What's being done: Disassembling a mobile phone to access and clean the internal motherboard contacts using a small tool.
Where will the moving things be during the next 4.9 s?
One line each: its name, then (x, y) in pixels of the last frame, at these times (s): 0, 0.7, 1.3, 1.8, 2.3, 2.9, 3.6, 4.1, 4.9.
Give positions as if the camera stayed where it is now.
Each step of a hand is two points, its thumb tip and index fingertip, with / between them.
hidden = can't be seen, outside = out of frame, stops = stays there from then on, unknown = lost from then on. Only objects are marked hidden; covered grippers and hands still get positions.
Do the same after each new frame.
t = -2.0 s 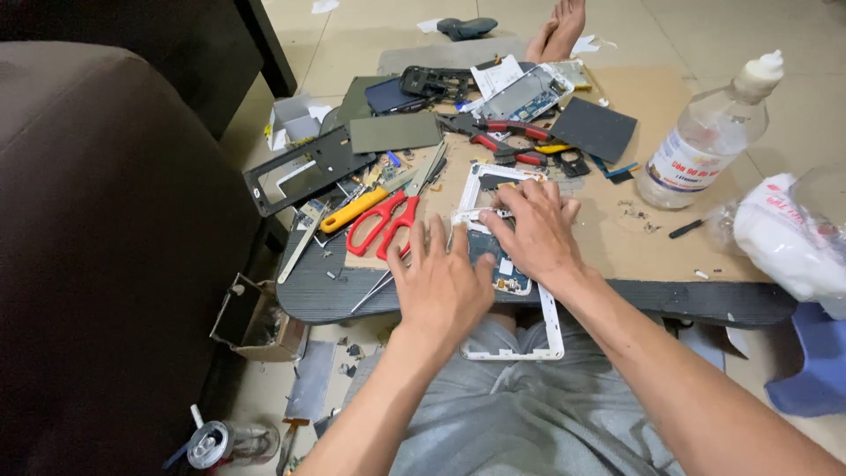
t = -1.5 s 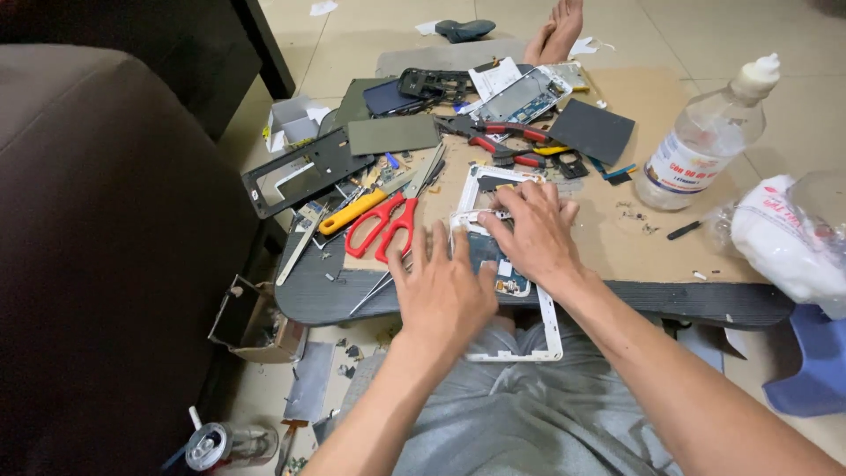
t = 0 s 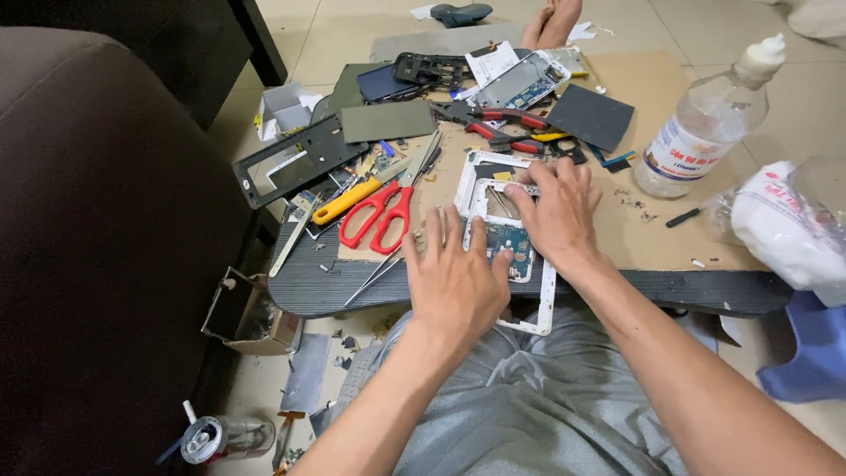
white plastic outer frame: (509, 243) (508, 242) (540, 163) (533, 183) (550, 154) (521, 179) (521, 179) (542, 183) (549, 206)
yellow and black toothbrush: (549, 136) (549, 136) (549, 136) (549, 136) (549, 136) (546, 159) (541, 193) (487, 204) (524, 248)
long silver tweezers: (373, 279) (373, 279) (373, 279) (373, 279) (404, 249) (382, 283) (401, 270) stops
left hand: (506, 249)/(475, 222) (501, 248)/(472, 222) (438, 216)/(439, 205) (377, 211)/(381, 216) (414, 255)/(408, 242) (469, 244)/(469, 234) (521, 230)/(494, 185) (488, 229)/(480, 231) (499, 275)/(519, 251)
right hand: (511, 188)/(523, 187) (512, 187)/(522, 187) (626, 149)/(620, 160) (594, 207)/(589, 215) (603, 200)/(596, 203) (536, 162)/(537, 156) (567, 155)/(560, 137) (581, 218)/(613, 229) (641, 189)/(624, 189)

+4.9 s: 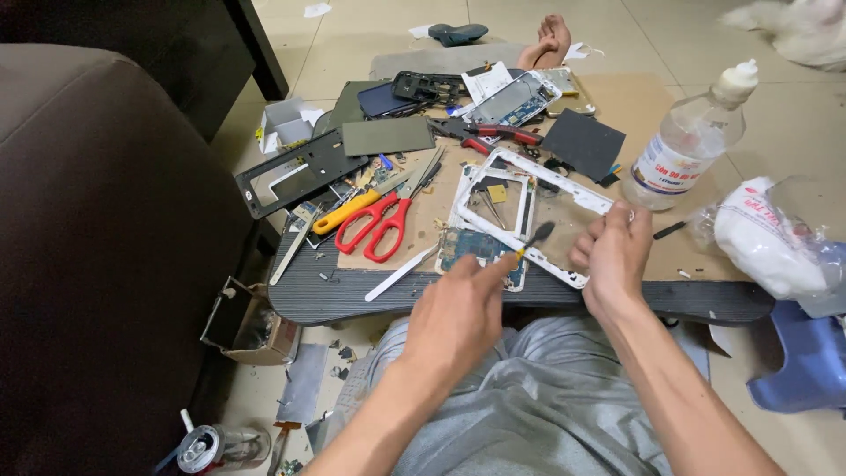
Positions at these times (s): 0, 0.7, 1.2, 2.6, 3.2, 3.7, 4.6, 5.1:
white plastic outer frame: (539, 217) (534, 219) (525, 221) (538, 193) (560, 164) (553, 167) (558, 162) (551, 159)
yellow and black toothbrush: (516, 257) (447, 246) (494, 229) (491, 242) (486, 262) (509, 268) (526, 260) (517, 256)
left hand: (491, 282)/(511, 260) (433, 283)/(448, 253) (476, 265)/(492, 235) (476, 282)/(485, 245) (474, 296)/(487, 262) (491, 308)/(508, 275) (505, 298)/(528, 266) (495, 298)/(518, 266)
right hand: (626, 202)/(611, 201) (615, 204)/(606, 197) (615, 201)/(595, 213) (574, 201)/(575, 229) (582, 202)/(564, 221) (579, 205)/(561, 224) (587, 201)/(561, 222) (577, 206)/(556, 226)

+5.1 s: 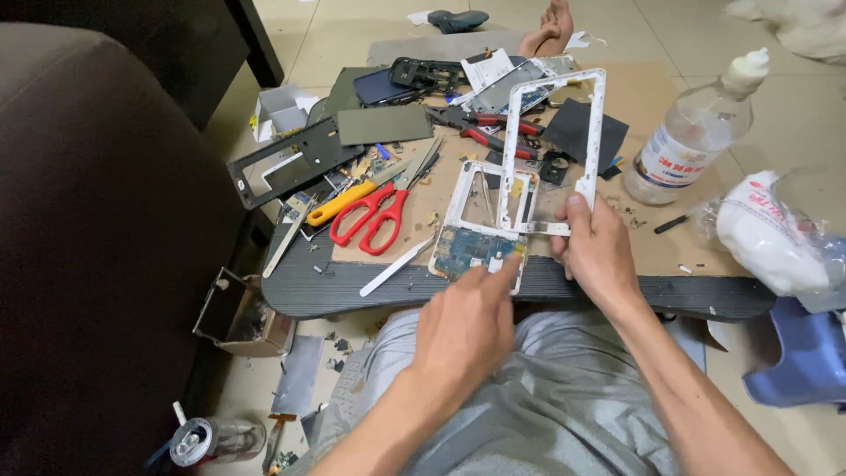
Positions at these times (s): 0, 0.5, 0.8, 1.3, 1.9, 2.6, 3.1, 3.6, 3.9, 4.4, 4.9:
white plastic outer frame: (553, 152) (473, 216) (481, 221) (489, 245) outside outside (837, 304) (802, 309) stops
white phone chassis with motherboard: (484, 225) (484, 225) (484, 225) (484, 225) (519, 228) (498, 229) (494, 230) (488, 226) stops
yellow and black toothbrush: (517, 251) (404, 201) stops
blue plastic stool: (800, 353) (800, 353) (800, 353) (800, 353) (800, 353) (800, 353) (800, 353) (800, 353) (800, 353) (821, 349) (803, 351)
left hand: (494, 294)/(518, 261) (417, 197)/(400, 184) (389, 197)/(409, 204) (398, 204)/(418, 228) (487, 204)/(507, 225) (517, 227)/(530, 252) (478, 231)/(486, 252) (460, 250)/(462, 251) (471, 245)/(471, 247) (491, 251)/(492, 253) (490, 256)/(488, 256)
right hand: (579, 201)/(557, 221) (571, 220)/(549, 176) (566, 237)/(564, 173) (564, 216)/(559, 245) outside (835, 331)/(825, 326) outside/(843, 311) (550, 231)/(542, 231) (818, 352)/(815, 342) (778, 317)/(767, 318) (774, 311)/(732, 298)

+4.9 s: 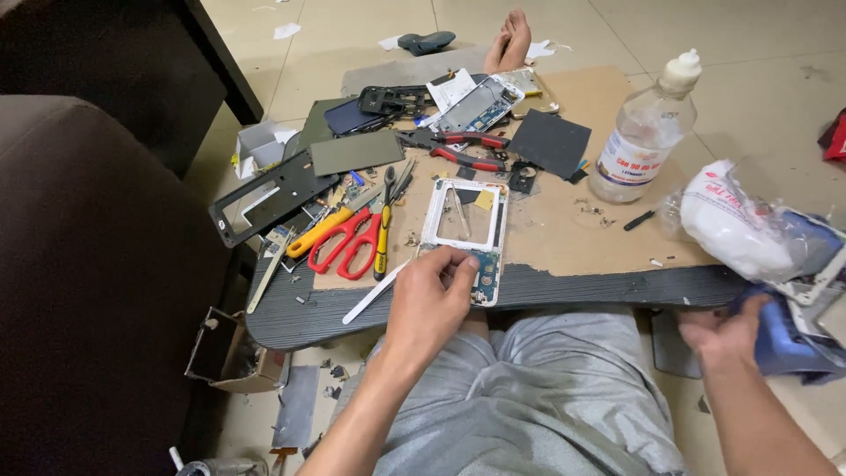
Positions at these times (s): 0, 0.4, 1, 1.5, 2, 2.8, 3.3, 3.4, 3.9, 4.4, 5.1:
white phone chassis with motherboard: (461, 241) (463, 239) (459, 244) (461, 244) (458, 240) (472, 239) (489, 241) stops
long silver tweezers: (377, 291) (377, 291) (377, 291) (377, 291) (381, 282) (387, 270) (402, 289) (406, 286) (410, 293) (399, 285) (402, 259)
plastic bag of cotton wool: (735, 222) (735, 222) (726, 217) (696, 221) stops
blue plastic stool: (791, 331) (771, 334) (705, 336) stops
left hand: (470, 267)/(470, 267) (467, 264)/(470, 268) (448, 264)/(451, 264) (447, 268)/(450, 271) (406, 272)/(409, 271) (399, 275)/(393, 263) (431, 285)/(423, 263) (431, 285)/(431, 273) (429, 296)/(433, 287) (421, 289)/(418, 268) (410, 264)/(407, 248)
right hand: (767, 291)/(726, 283) (721, 287)/(703, 293) (767, 261)/(754, 265) (749, 237)/(740, 237) (803, 230)/(806, 250) (472, 274)/(475, 240) (489, 261)/(487, 244) (484, 260)/(484, 244) (475, 255)/(480, 242) (475, 251)/(480, 243) (466, 215)/(471, 213)

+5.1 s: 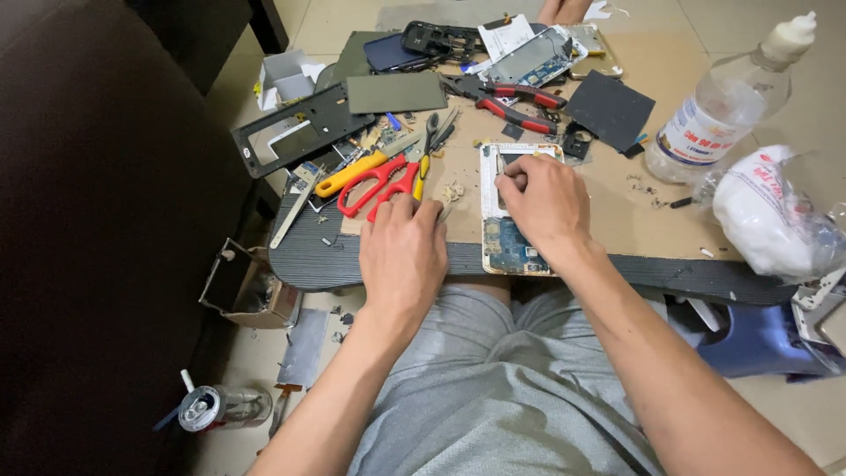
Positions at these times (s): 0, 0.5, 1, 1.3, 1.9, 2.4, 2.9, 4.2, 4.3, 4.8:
yellow-handled knife: (365, 167) (365, 167) (383, 146) (391, 147) (368, 159) (347, 181) (425, 246) (407, 249) (409, 247) (392, 223)
small metal tweezers: (504, 169) (511, 170) (526, 171) (528, 171) (525, 172) (528, 171) (524, 184) stops
red-handled scissors: (397, 173) (397, 173) (409, 168) (413, 177) (419, 172) stops
left hand: (440, 225)/(438, 208) (446, 220)/(442, 201) (396, 168)/(391, 160) (400, 168)/(391, 170) (379, 168)/(373, 160) (361, 186)/(358, 161) (443, 244)/(448, 244) (461, 241)/(451, 241) (460, 241)/(449, 243) (431, 199)/(423, 204)
right hand: (503, 181)/(509, 180) (513, 178)/(517, 175) (530, 178)/(530, 177) (529, 183)/(531, 173) (538, 176)/(532, 165) (541, 173)/(535, 166) (513, 204)/(518, 180) stops

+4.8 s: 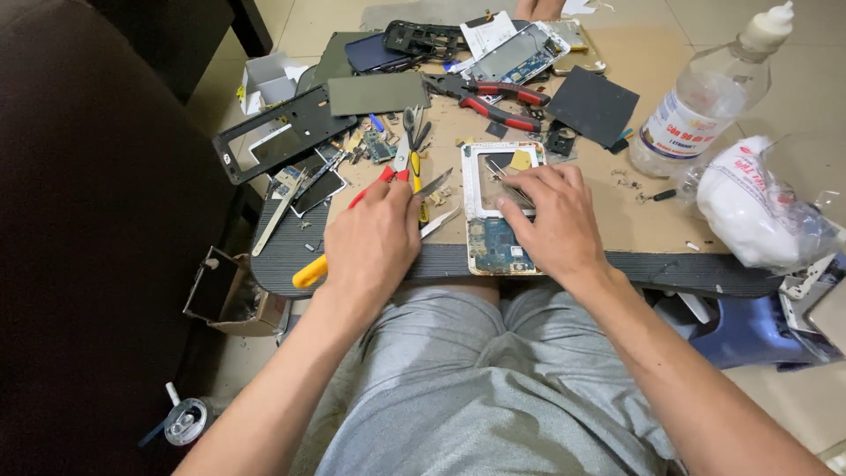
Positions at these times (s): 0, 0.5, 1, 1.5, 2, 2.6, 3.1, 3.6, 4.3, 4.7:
yellow-handled knife: (373, 227) (400, 247) (394, 231) (395, 226) (391, 223) (393, 226) (392, 230) (390, 250) (397, 240) (395, 244)
left hand: (413, 201)/(406, 206) (448, 234)/(433, 235) (450, 227)/(434, 227) (447, 225)/(441, 222) (444, 225)/(436, 225) (446, 228)/(436, 226) (445, 232)/(432, 232) (438, 234)/(434, 232) (459, 230)/(445, 236) (457, 229)/(442, 234)

